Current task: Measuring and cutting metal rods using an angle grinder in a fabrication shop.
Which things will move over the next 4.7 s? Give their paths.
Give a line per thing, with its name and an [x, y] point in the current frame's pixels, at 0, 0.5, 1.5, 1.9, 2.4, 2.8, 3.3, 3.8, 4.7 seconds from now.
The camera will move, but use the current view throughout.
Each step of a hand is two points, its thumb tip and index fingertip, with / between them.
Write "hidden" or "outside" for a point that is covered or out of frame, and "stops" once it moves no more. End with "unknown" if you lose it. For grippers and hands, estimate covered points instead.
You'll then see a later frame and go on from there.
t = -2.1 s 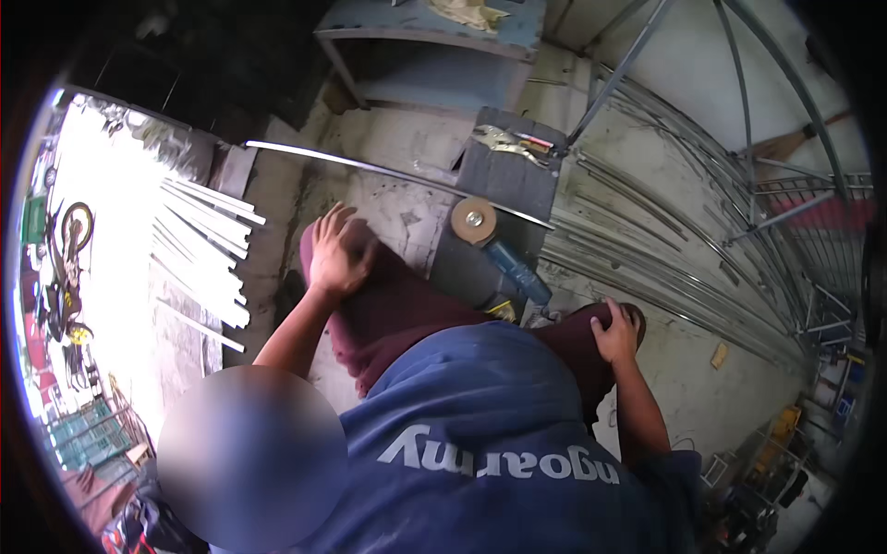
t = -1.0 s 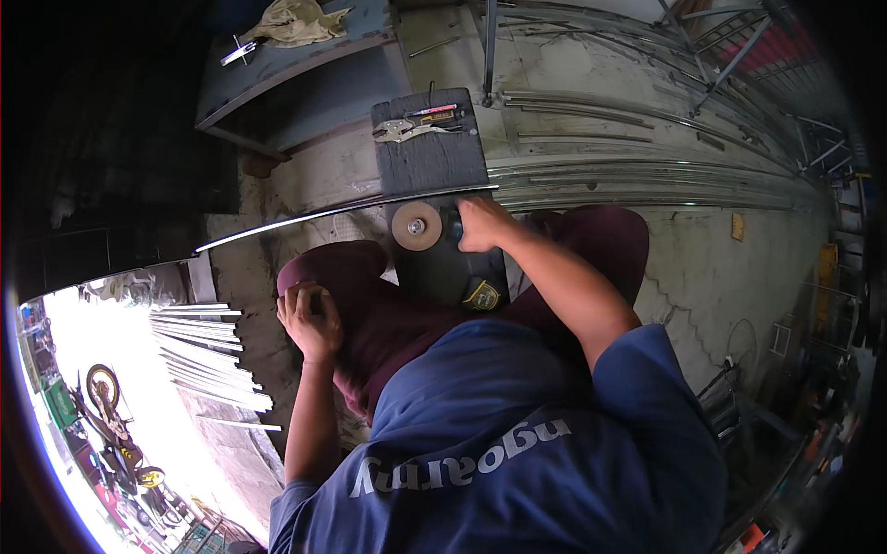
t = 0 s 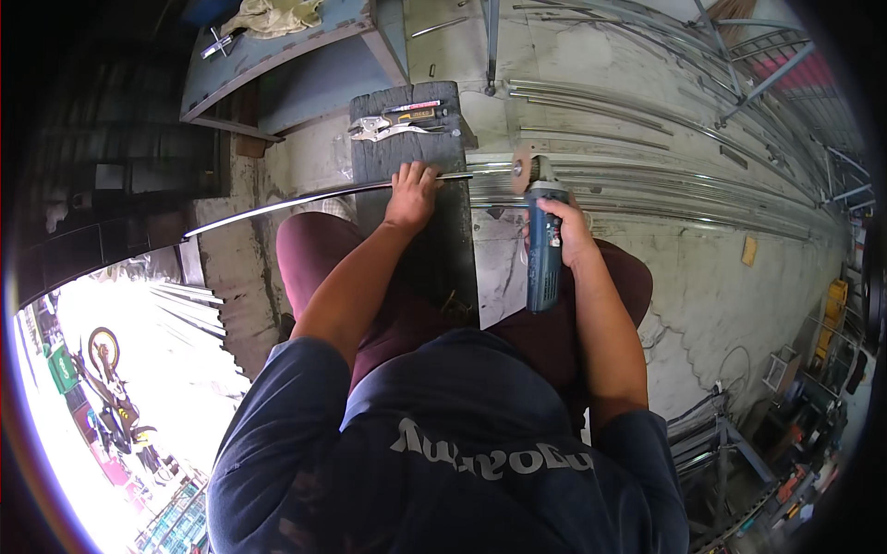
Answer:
blue angle grinder: [543, 233] [520, 240] [512, 249] [522, 244] [508, 246] [506, 236] [464, 210] [390, 231] [406, 236]
short steel tube: [327, 194] [334, 199] [334, 198] [331, 198] [329, 196] [316, 176] [316, 176] [316, 176] [292, 170]
left hand: [440, 185]/[439, 172] [439, 187]/[436, 174] [440, 188]/[438, 172] [449, 215]/[437, 171] [450, 211]/[436, 169] [447, 153]/[429, 114] [282, 237]/[230, 223] [262, 278]/[230, 277] [260, 269]/[231, 268]
right hand: [539, 201]/[537, 195] [499, 216]/[519, 204] [498, 218]/[511, 208] [512, 213]/[528, 198] [494, 229]/[531, 196] [498, 215]/[537, 189] [473, 187]/[475, 200] [424, 235]/[416, 205] [423, 142]/[425, 138]

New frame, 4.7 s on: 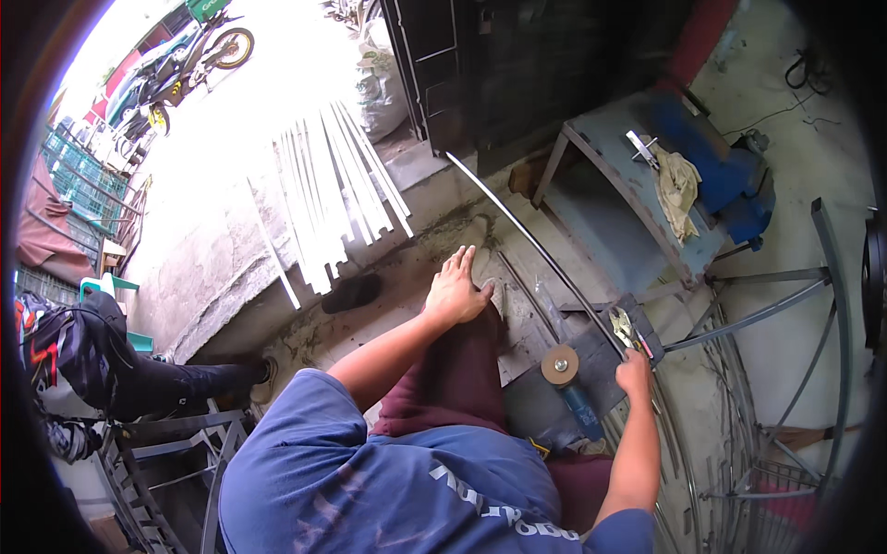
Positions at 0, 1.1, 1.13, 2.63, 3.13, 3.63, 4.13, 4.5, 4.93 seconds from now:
short steel tube: [543, 252] [705, 417] [704, 419] [504, 352] [501, 344] [542, 423] [552, 443] [548, 424] [549, 427]
left hand: [490, 286]/[469, 247] [746, 409]/[769, 368] [743, 415]/[766, 372] [427, 209]/[423, 236] [414, 198]/[411, 214] [485, 288]/[489, 265] [512, 408]/[531, 386] [530, 415]/[544, 400] [530, 409]/[546, 396]
right hand: [626, 364]/[627, 362] [624, 524]/[627, 529] [625, 525]/[628, 530] [599, 496]/[607, 508] [601, 492]/[610, 504] [577, 488]/[591, 484] [574, 511]/[581, 513] [532, 452]/[534, 442] [532, 452]/[541, 433]

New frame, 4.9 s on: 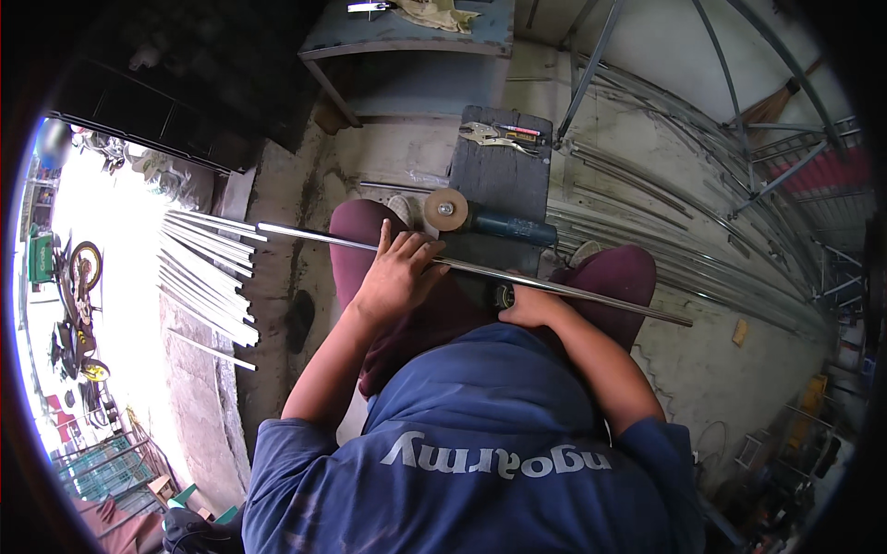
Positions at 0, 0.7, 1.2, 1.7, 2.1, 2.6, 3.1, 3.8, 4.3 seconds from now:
short steel tube: [474, 269] [465, 240] [364, 269] [364, 269] [428, 280] [438, 276] [462, 273] stops
yellow and black tape measure: [504, 295] [563, 282] [474, 275] [606, 266] [648, 311] [642, 313] [661, 321] [649, 320] [652, 340]
left hand: [440, 270]/[442, 246] [454, 253]/[452, 234] [473, 278]/[457, 257] [236, 202]/[235, 201] [245, 225]/[248, 226] [308, 244]/[335, 243] [242, 197]/[248, 191] unknown
right hand: [511, 303]/[505, 279] [555, 304]/[545, 264] [451, 283]/[455, 223] [594, 271]/[593, 262] [637, 307]/[636, 299] [634, 309]/[633, 300] [660, 317]/[658, 312] [653, 319]/[647, 318] [649, 338]/[645, 339]

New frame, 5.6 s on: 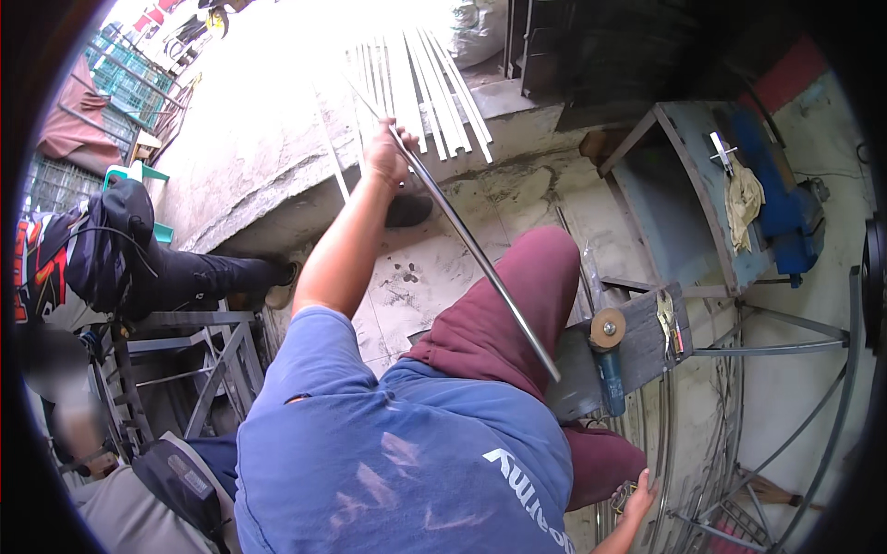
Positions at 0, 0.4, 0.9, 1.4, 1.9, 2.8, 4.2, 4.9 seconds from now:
short steel tube: [455, 222] [365, 230] [355, 241] [338, 217] [336, 198] [612, 243] [560, 250] [611, 296]
yellow and black tape measure: [624, 494] [633, 494] [625, 511] [623, 508] [619, 505] [625, 431] [602, 364] [588, 415]
left hand: [386, 113]/[396, 122] [321, 174]/[325, 173] [355, 176]/[347, 165] [321, 146]/[329, 151] [334, 173]/[339, 174] [686, 261]/[672, 290] [556, 138]/[554, 151] [660, 393]/[659, 393]
right hand: [649, 469]/[656, 476] [644, 467]/[656, 473] [630, 482]/[648, 489] [627, 477]/[648, 484] [624, 474]/[645, 478] [635, 415]/[686, 419] [620, 363]/[633, 360] [584, 444]/[580, 440]

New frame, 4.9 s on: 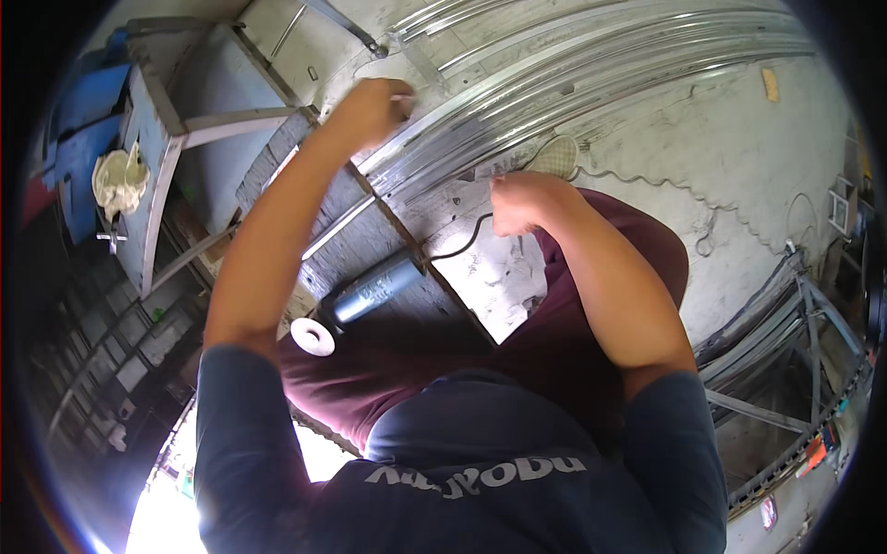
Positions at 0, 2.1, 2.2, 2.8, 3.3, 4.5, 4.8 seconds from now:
yellow and black tape measure: [493, 177] [348, 253] [347, 251] [363, 263] stops
long steel tube: [554, 53] [648, 24] [648, 31] [411, 85] [428, 88] [629, 266] [629, 266]
left hand: [402, 105]/[408, 95] [335, 223]/[310, 193] [323, 240]/[300, 207] [289, 201]/[283, 191] [294, 218]/[283, 199] [582, 478]/[598, 474] [559, 487]/[572, 487]
right hand: [519, 228]/[520, 222] [366, 260]/[330, 225] [362, 261]/[330, 224] [632, 361]/[646, 335] [620, 394]/[617, 384] [598, 460]/[608, 448] [601, 463]/[608, 466]

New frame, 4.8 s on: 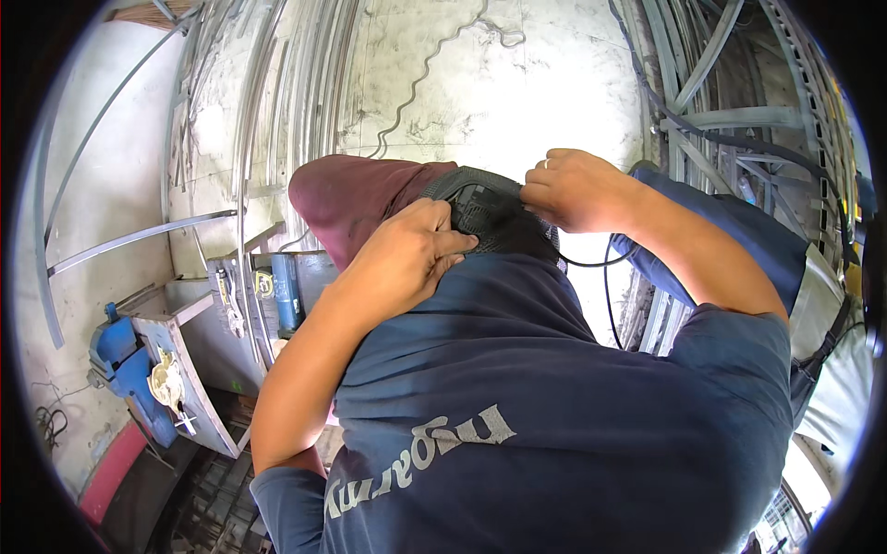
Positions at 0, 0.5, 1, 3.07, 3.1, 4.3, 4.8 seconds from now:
left hand: [456, 259]/[471, 245] [440, 277]/[459, 267] [435, 293]/[442, 278] [490, 264]/[483, 254] [490, 263]/[483, 254] [389, 255]/[363, 238] [413, 221]/[403, 204]
right hand: [535, 208]/[543, 200] [578, 251]/[575, 249] [576, 247]/[579, 240] [556, 287]/[569, 293] [555, 286]/[569, 292] [391, 204]/[405, 207] [404, 210]/[425, 205]

